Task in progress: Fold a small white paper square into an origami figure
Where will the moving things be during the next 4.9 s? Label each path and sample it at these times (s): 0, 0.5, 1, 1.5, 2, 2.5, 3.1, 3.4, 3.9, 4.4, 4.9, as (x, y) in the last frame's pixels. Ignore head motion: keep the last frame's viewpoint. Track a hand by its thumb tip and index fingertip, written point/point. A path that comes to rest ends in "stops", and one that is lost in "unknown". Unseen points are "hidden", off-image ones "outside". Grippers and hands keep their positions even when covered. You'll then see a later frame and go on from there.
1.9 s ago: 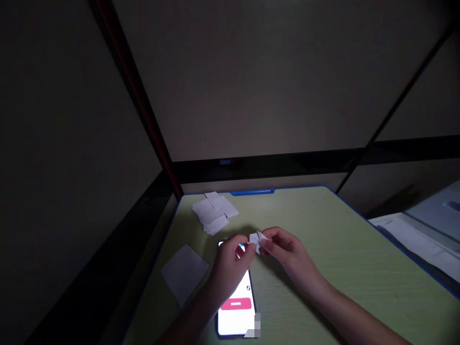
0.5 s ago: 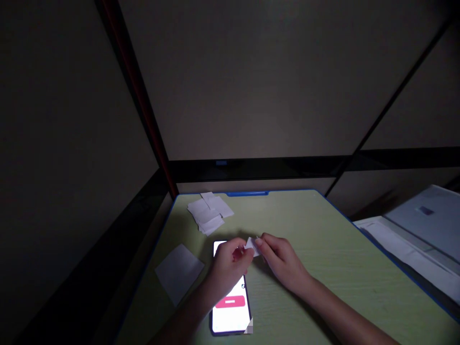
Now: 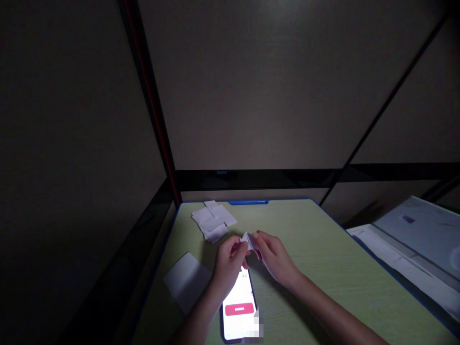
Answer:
left hand: (249, 243)/(246, 252) (251, 245)/(249, 253) (250, 245)/(249, 253) (252, 248)/(249, 259) (254, 245)/(250, 254) (251, 245)/(252, 251) (240, 245)/(240, 244) (246, 244)/(248, 244) (248, 245)/(251, 249) (245, 244)/(245, 250) (246, 245)/(245, 251)
right hand: (252, 236)/(256, 254) (252, 241)/(253, 256) (251, 241)/(252, 255) (252, 243)/(251, 258) (256, 239)/(255, 256) (252, 248)/(250, 255) (248, 252)/(247, 238) (252, 244)/(248, 242) (256, 238)/(256, 242) (253, 244)/(258, 248) (255, 242)/(257, 247)

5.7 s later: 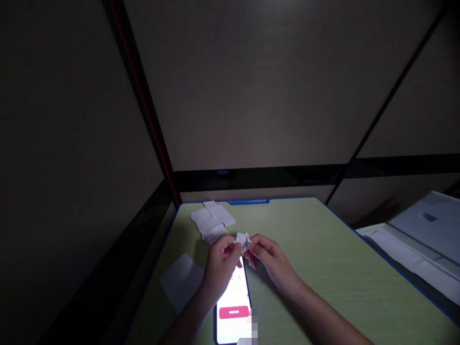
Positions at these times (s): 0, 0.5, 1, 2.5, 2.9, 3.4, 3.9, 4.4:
small folded white origami paper: (243, 241) (244, 243) (247, 247) (248, 252) stops
left hand: (242, 244)/(242, 252) (249, 248)/(248, 255) (253, 253)/(250, 261) (257, 256)/(252, 267) (255, 256)/(251, 268) (254, 255)/(255, 264) (254, 257)/(254, 269) (254, 258)/(253, 269)
right hand: (248, 244)/(250, 255) (251, 242)/(251, 254) (251, 245)/(254, 258) (251, 246)/(258, 264) stops

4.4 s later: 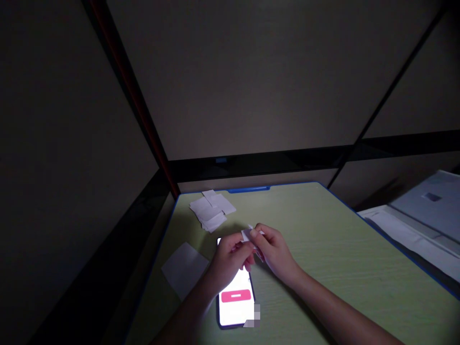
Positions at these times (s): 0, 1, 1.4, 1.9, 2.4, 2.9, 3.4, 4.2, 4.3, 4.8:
left hand: (253, 244)/(253, 255) (254, 247)/(256, 257) (253, 240)/(253, 253) (244, 230)/(245, 236) (237, 227)/(238, 231) (241, 229)/(239, 232) (242, 231)/(239, 233) (244, 232)/(238, 237) (244, 233)/(239, 237) (249, 235)/(247, 232)
right hand: (249, 231)/(256, 248) (252, 229)/(255, 256) (252, 232)/(255, 251) (247, 236)/(250, 255) (241, 241)/(247, 247) (247, 229)/(253, 236) (247, 227)/(252, 235) (247, 228)/(253, 236) stops

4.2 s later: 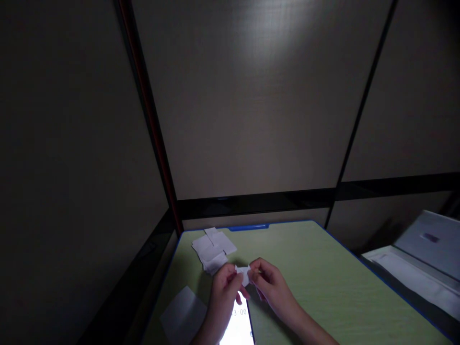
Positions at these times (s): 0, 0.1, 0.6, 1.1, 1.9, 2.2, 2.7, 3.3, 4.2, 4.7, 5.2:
small folded white origami paper: (243, 275) (245, 276) (246, 278) (247, 278) (246, 276) (248, 276) stops
left hand: (245, 274)/(241, 280) (246, 275)/(241, 279) (250, 277)/(249, 275) (252, 281)/(251, 278) (250, 277)/(250, 278) (252, 279)/(253, 280) (249, 278)/(253, 282) (249, 276)/(253, 284) (250, 277)/(253, 281) (249, 280)/(252, 289) (249, 282)/(252, 291)
right hand: (249, 270)/(255, 279) (249, 270)/(255, 278) (250, 272)/(257, 281) (249, 274)/(257, 283) (250, 278)/(252, 272) (249, 278)/(251, 275) (250, 275)/(253, 276) (251, 278)/(254, 280) (253, 276)/(254, 281) (252, 278)/(251, 280) (253, 281)/(253, 284)

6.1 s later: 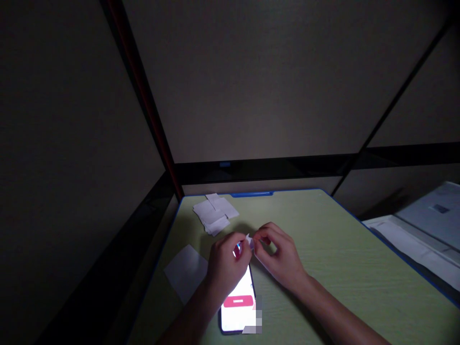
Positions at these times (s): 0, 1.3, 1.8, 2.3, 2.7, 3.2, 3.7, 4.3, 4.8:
small folded white origami paper: (249, 241) (248, 232) (248, 235) (248, 236) (248, 238) (247, 240) (247, 241) (245, 232) (247, 236)
right hand: (256, 242)/(256, 245) (261, 229)/(259, 235) (256, 234)/(255, 243) (255, 235)/(255, 243) (253, 237)/(257, 247) (253, 238)/(257, 248) (254, 237)/(254, 246) (250, 237)/(252, 244) (253, 238)/(256, 244)

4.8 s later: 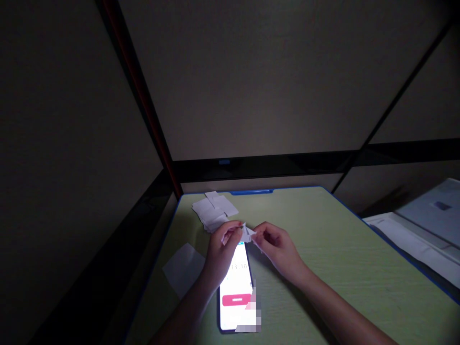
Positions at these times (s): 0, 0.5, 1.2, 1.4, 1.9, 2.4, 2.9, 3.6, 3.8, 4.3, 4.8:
small folded white origami paper: (247, 234) (247, 237) (249, 241) (248, 242) (247, 241) (250, 242) (251, 240) (256, 243) (249, 236) (249, 238) (251, 231)
left hand: (241, 230)/(244, 226) (246, 232)/(246, 240) (247, 235)/(247, 242) (247, 238)/(247, 244) (247, 236)/(248, 244) (249, 237)/(251, 249) (248, 237)/(250, 242) (250, 242)/(253, 247) (243, 236)/(246, 241) (244, 238)/(247, 242) (249, 237)/(249, 239)
right hand: (253, 236)/(256, 242) (252, 235)/(255, 242) (251, 236)/(255, 244) (252, 236)/(256, 244) (251, 237)/(255, 242) (251, 238)/(255, 240) (253, 236)/(255, 238) (253, 235)/(255, 242) (253, 233)/(251, 230) (252, 235)/(251, 237) (257, 228)/(258, 231)

